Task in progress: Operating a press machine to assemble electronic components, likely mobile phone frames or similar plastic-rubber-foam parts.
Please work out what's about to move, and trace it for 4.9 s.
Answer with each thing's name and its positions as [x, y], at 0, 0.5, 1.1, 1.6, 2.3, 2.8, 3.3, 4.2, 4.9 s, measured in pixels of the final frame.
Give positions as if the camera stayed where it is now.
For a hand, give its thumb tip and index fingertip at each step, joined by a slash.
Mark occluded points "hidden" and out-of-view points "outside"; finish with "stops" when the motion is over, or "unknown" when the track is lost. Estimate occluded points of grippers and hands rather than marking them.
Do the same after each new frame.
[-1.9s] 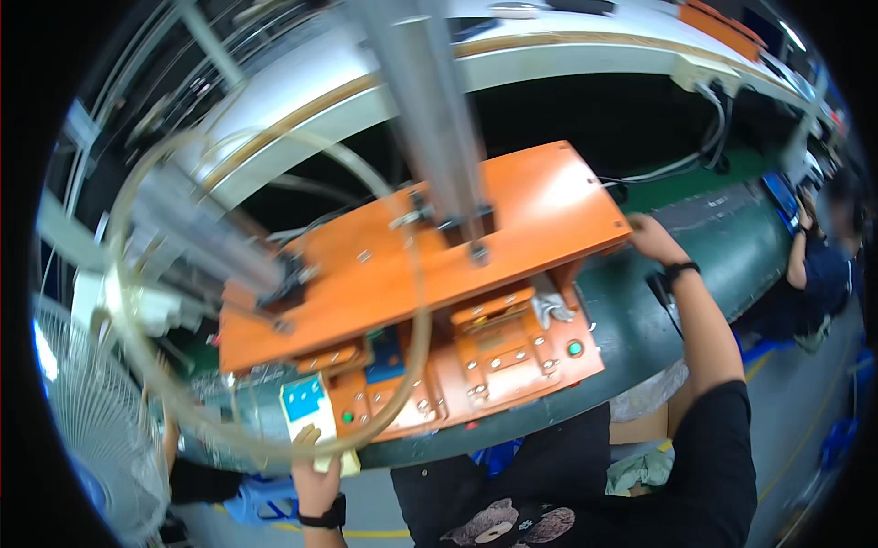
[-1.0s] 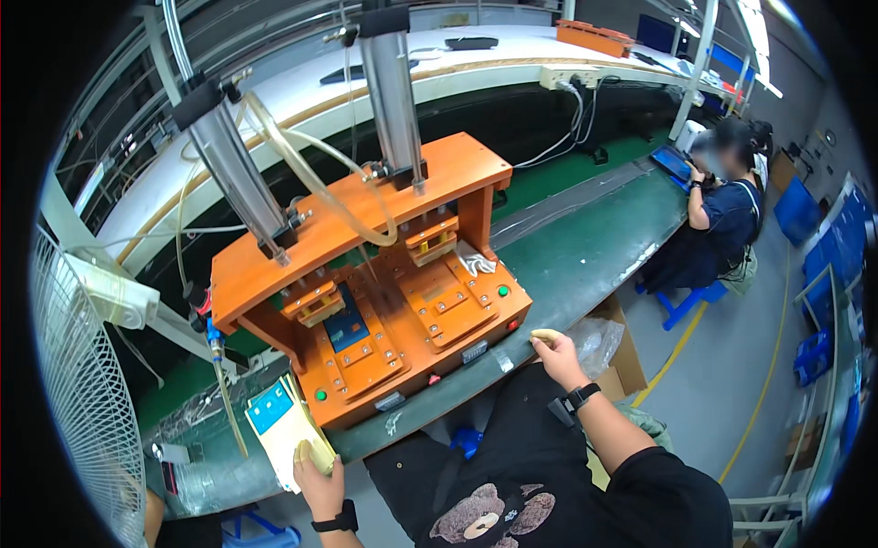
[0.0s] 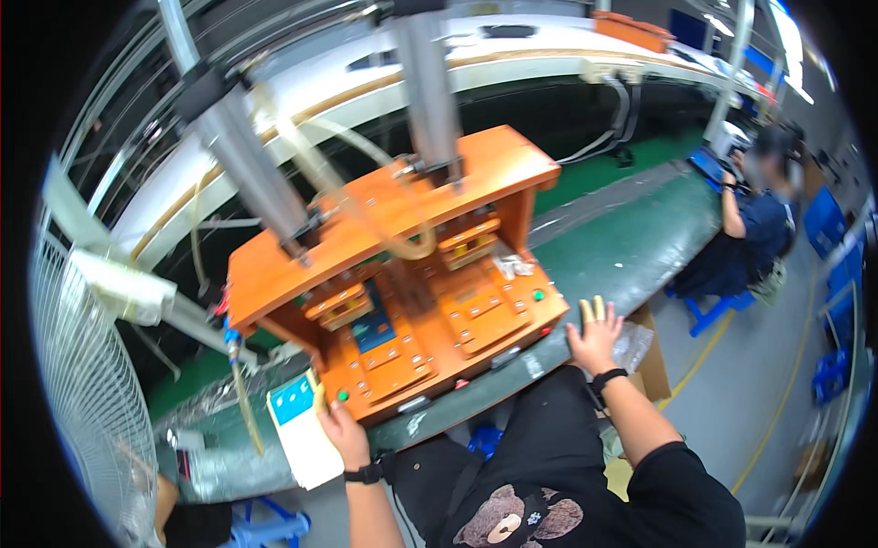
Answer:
black plastic phone frame: [624, 158] [624, 158] [624, 158] [624, 158] [624, 158] [567, 166] [594, 224] [373, 357] [377, 351]
left hand: [334, 403]/[321, 386] [336, 409]/[323, 393] [329, 412]/[319, 395] [322, 414]/[317, 395] [319, 407]/[318, 387] [306, 444]/[315, 422] [327, 454]/[309, 444] [380, 391]/[370, 344] [379, 449]/[341, 412]

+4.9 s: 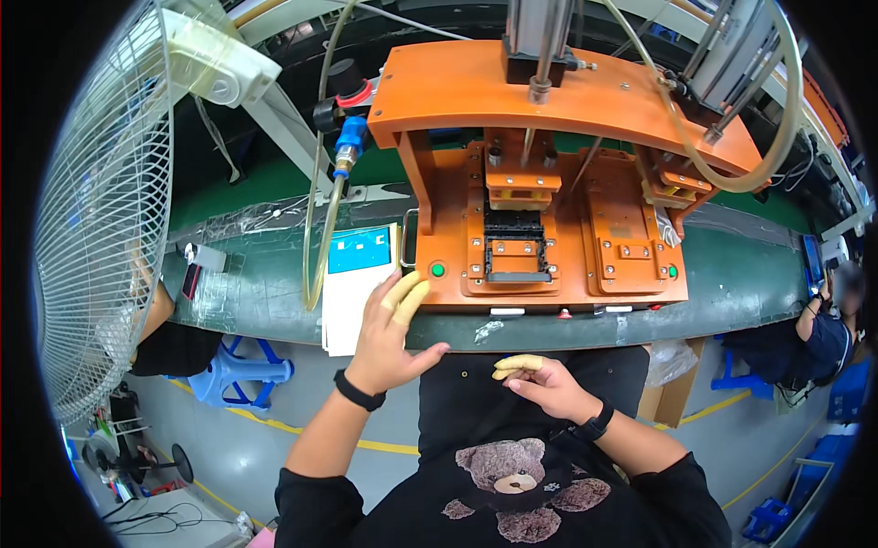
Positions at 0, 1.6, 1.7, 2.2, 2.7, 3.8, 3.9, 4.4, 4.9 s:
black plastic phone frame: [516, 247] [516, 247] [516, 247] [513, 238] [724, 315] hidden hidden hidden hidden
black plastic phone frame: hidden [766, 196] [766, 196] [766, 196] [766, 196] [766, 196] [766, 196] [731, 142] [763, 267]
blue adhesive film piece: [359, 249] [492, 361] [486, 346] [493, 301] [498, 259] [514, 217] stops
pale yellow backing sheet: [357, 290] [643, 467] [609, 477] hidden hidden hidden hidden hidden hidden
left hand: [443, 345]/[425, 288] [444, 354]/[447, 345] [445, 349]/[446, 340] [463, 369]/[467, 343] [471, 218]/[466, 204] [422, 229]/[421, 219] [429, 235]/[430, 221] [424, 329]/[430, 314] [536, 369]/[554, 350]
right hand: [511, 385]/[498, 368] [639, 487]/[642, 487] [645, 491]/[648, 492] [518, 301]/[511, 269] [777, 331]/[772, 319] [680, 200]/[671, 198] [682, 182]/[677, 183] [686, 165]/[709, 164] [732, 343]/[717, 335]

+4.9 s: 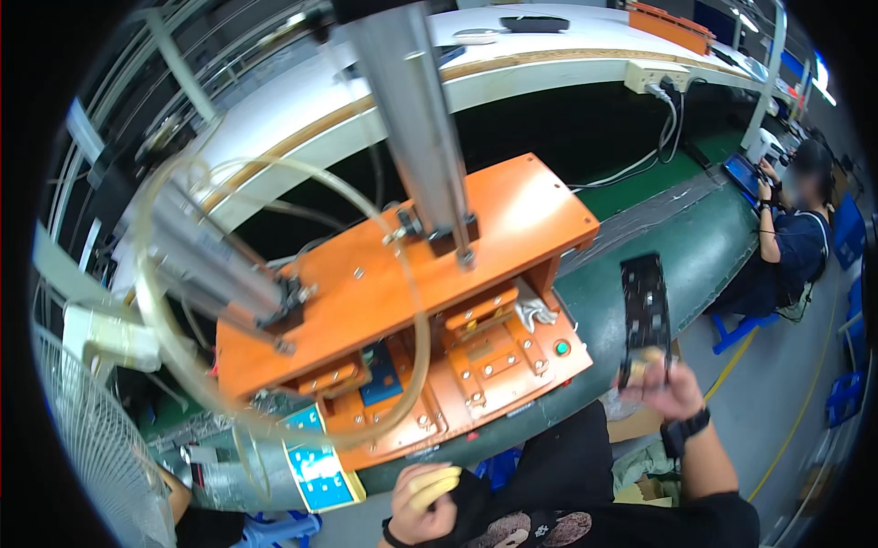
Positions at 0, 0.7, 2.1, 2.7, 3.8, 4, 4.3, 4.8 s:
black plastic phone frame: [645, 315] [351, 451] [380, 416] [380, 416] [622, 248] hidden hidden hidden
blue adhesive film piece: [380, 377] hidden hidden hidden [611, 241] hidden hidden hidden
blue adhesive film piece: [327, 492] [327, 492] [327, 492] [260, 481] [387, 389] [382, 370] stops
left hand: [451, 493]/[454, 479] [388, 435]/[384, 391] [374, 495]/[354, 486] [245, 492]/[242, 487] [339, 357]/[338, 337] [337, 372]/[337, 352] [338, 359]/[335, 340] [356, 387]/[347, 358]
right hand: [669, 372]/[649, 372] [477, 460]/[447, 451] [377, 496]/[364, 483] [377, 513]/[362, 501] [643, 266]/[634, 264] [576, 235]/[573, 241] [580, 264]/[576, 272] [578, 332]/[584, 311]

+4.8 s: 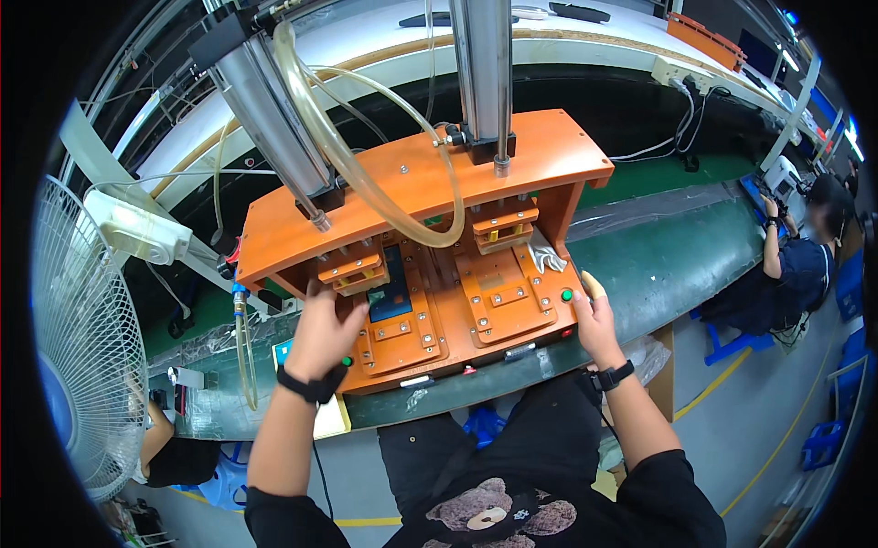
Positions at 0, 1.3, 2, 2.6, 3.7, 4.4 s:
left hand: [358, 312]/[353, 283] [387, 349]/[371, 313] [348, 360]/[334, 346] [340, 363]/[334, 345] [341, 363]/[333, 344] [350, 357]/[339, 339]
right hand: [576, 293]/[583, 277] [592, 287]/[575, 272] [602, 284]/[587, 271] [597, 285]/[581, 271] [598, 286]/[582, 272] [608, 282]/[593, 267]

